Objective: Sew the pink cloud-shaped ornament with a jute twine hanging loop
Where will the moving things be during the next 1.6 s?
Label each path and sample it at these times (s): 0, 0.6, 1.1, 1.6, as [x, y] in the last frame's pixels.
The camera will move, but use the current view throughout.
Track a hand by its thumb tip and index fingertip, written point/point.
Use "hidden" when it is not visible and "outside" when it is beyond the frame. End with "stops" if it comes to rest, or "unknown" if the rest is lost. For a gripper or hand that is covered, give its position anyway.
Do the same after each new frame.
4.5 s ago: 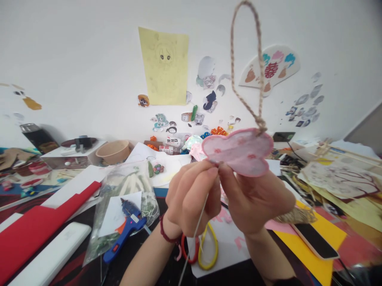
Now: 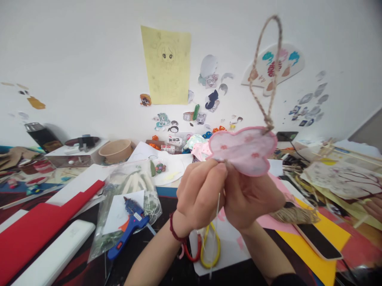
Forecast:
white string: [218, 211] [207, 210] [217, 208] [209, 207]
left hand: [223, 174]/[229, 167] [219, 174]/[226, 167] [223, 173]/[231, 165] [220, 168]/[225, 159]

